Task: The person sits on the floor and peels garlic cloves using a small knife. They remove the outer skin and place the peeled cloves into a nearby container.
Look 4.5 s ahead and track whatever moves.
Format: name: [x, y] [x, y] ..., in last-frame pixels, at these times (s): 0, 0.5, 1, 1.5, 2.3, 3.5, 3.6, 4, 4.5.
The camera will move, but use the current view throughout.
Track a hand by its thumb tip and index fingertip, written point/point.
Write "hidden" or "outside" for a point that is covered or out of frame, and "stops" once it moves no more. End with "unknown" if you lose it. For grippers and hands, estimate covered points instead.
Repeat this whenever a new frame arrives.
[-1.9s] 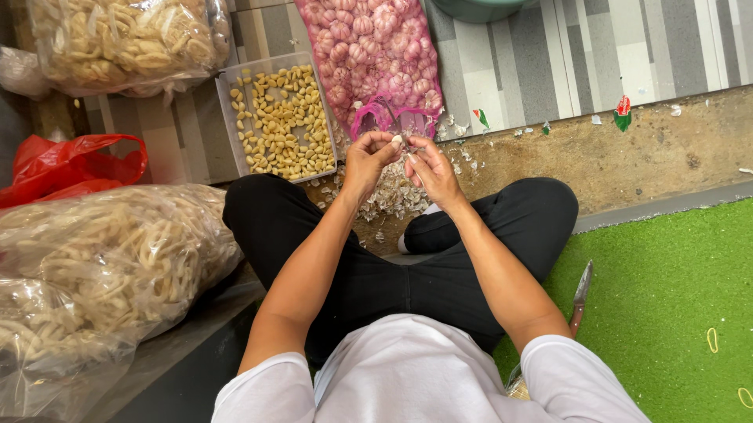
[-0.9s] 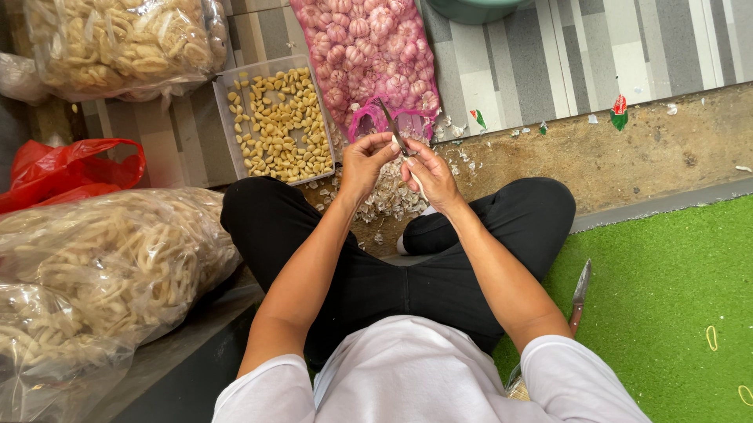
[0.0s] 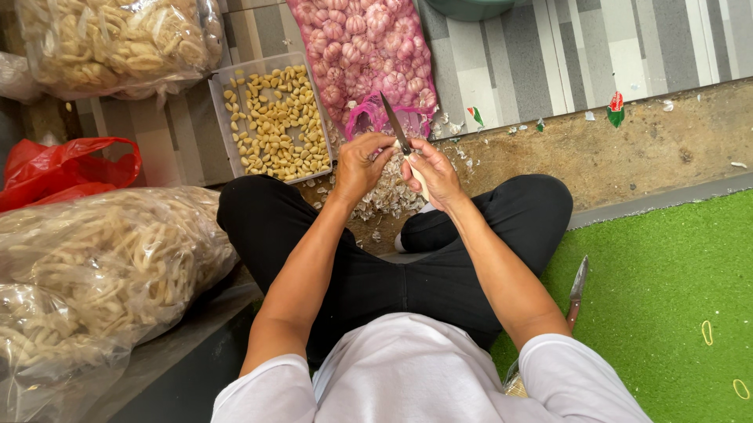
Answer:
single garlic clove: [397, 145] [400, 148] [399, 148] [397, 147] [393, 141] [377, 132] [380, 133] [387, 142] [390, 145]
left hand: [394, 149]/[397, 140] [401, 155]/[400, 143] [400, 153]/[399, 143] [396, 151]/[395, 140] [390, 146]/[393, 136] [373, 134]/[379, 126] [376, 135]/[380, 126] [384, 141]/[391, 133] [389, 144]/[396, 139]

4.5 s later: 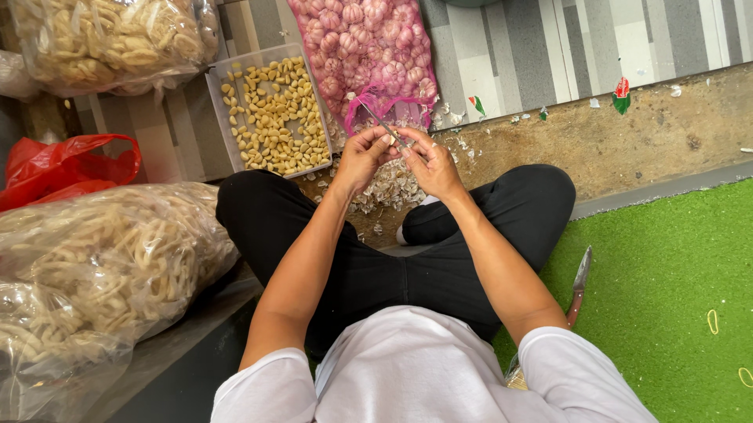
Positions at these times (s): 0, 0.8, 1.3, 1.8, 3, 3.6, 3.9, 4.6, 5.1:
small white-handled knife: [394, 136] [438, 144] [398, 168] [418, 154] [395, 151] [399, 141] [399, 143] [392, 147] [387, 146]
small cluster of garlic cloves: hidden hidden hidden [391, 145] [388, 156] [388, 157] [378, 155] [373, 155] [372, 155]
left hand: [388, 137]/[395, 132] [311, 115]/[302, 116] [362, 137]/[361, 133] [387, 145]/[395, 138] [395, 161]/[398, 156] [386, 154]/[392, 144] [394, 157]/[391, 144] [388, 153]/[388, 144] [384, 150]/[381, 144]
right hand: [402, 153]/[398, 129] [437, 146]/[442, 145] [410, 189]/[416, 183] [422, 164]/[419, 159] [408, 167]/[396, 146] [403, 157]/[398, 143] [398, 164]/[400, 152] [400, 166]/[394, 143] [396, 168]/[391, 143]

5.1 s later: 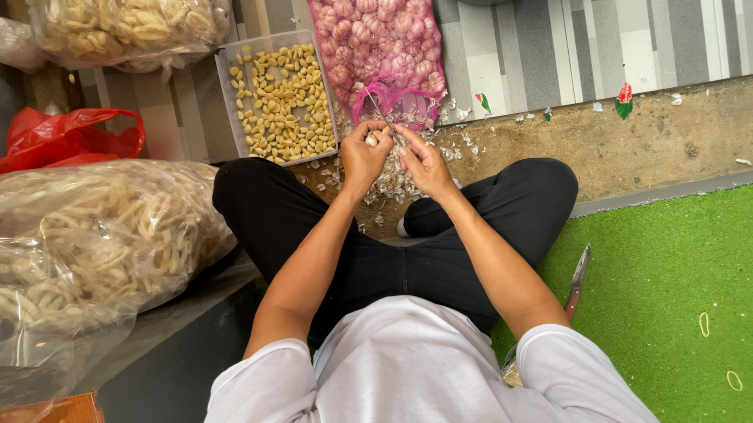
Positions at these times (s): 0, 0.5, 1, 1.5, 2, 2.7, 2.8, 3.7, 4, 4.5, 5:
small white-handled knife: [392, 129] [397, 132] [395, 128] [399, 132] [399, 134] [402, 134] [403, 134] [407, 124] [403, 130] [406, 131] [398, 129]
small cluster of garlic cloves: [376, 137] [383, 142] [382, 139] [381, 142] [379, 138] [384, 142] [385, 142] [387, 137] [392, 139] [391, 140] [385, 135]
right hand: [400, 152]/[396, 127] [402, 152]/[397, 131] [401, 151]/[398, 129] [406, 148]/[400, 128] [403, 154]/[398, 130] [403, 148]/[400, 134] [404, 146]/[401, 137] [415, 141]/[412, 137] [408, 147]/[408, 137] [411, 143]/[407, 134] [405, 148]/[398, 129]

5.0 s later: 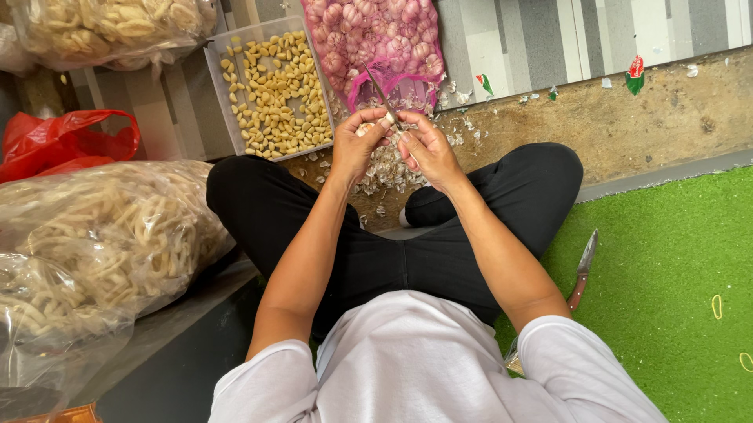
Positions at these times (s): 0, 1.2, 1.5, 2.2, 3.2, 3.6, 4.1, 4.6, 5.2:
small white-handled knife: [394, 118] [400, 115] [399, 116] [398, 117] [399, 114] [402, 114] [397, 117] [401, 114] [411, 113]
small cluster of garlic cloves: [381, 123] [383, 128] [380, 126] [381, 126] [387, 123] [388, 119] [389, 121] [386, 121] [361, 128]
left hand: [386, 123]/[386, 112] [393, 126]/[392, 116] [391, 122]/[391, 115] [390, 122]/[390, 116] [391, 123]/[395, 116] [387, 121]/[391, 113] [391, 124]/[394, 116] [388, 123]/[393, 115] [358, 110]/[362, 97]
right hand: [402, 137]/[395, 118] [410, 132]/[399, 119] [408, 134]/[397, 119] [410, 134]/[396, 120] [409, 135]/[403, 113] [411, 134]/[405, 112] [405, 137]/[398, 114] [408, 133]/[402, 111] [414, 128]/[412, 122]

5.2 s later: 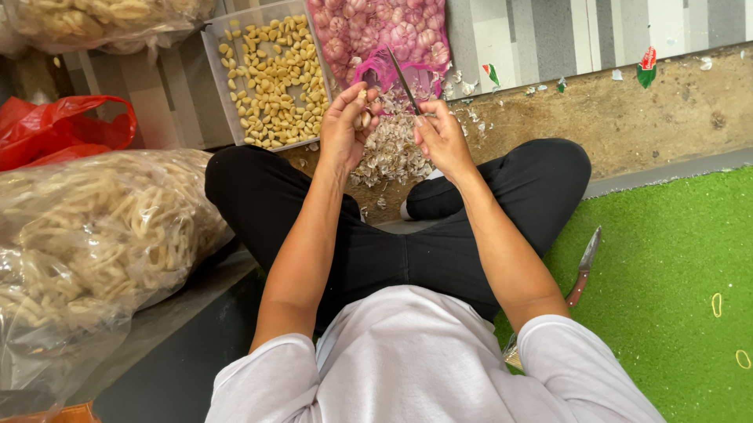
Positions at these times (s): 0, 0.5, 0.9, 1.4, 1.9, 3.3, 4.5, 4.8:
small white-handled knife: [414, 103] [403, 113] stops
small cluster of garlic cloves: [362, 119] [390, 109] stops
left hand: [359, 100]/[363, 86] [385, 111]/[386, 102] [384, 113]/[387, 104] [385, 114]/[390, 108] [385, 111]/[393, 105] [400, 121]/[399, 114] [396, 118]/[394, 112] [395, 119]/[395, 112]
right hand: [417, 120]/[415, 112] [407, 130]/[400, 104] [409, 127]/[401, 107] stops

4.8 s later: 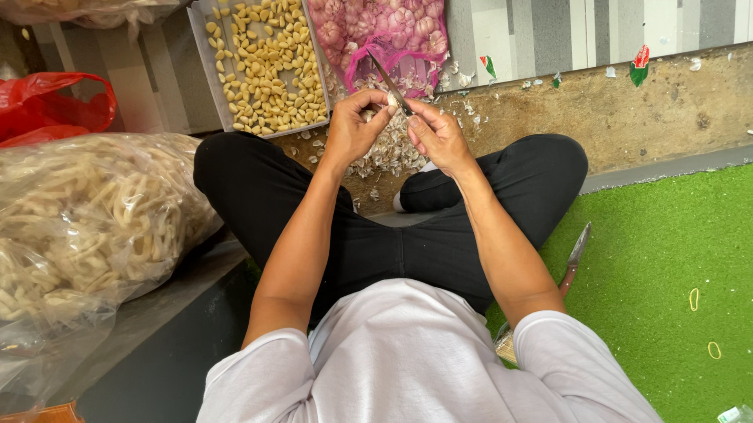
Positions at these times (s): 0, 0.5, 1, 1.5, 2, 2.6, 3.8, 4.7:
left hand: [393, 109]/[393, 101] [392, 110]/[392, 102] [389, 107]/[392, 100] [387, 106]/[387, 94] [389, 113]/[391, 103] [388, 113]/[388, 103] [385, 105]/[384, 95] [382, 105]/[380, 88]

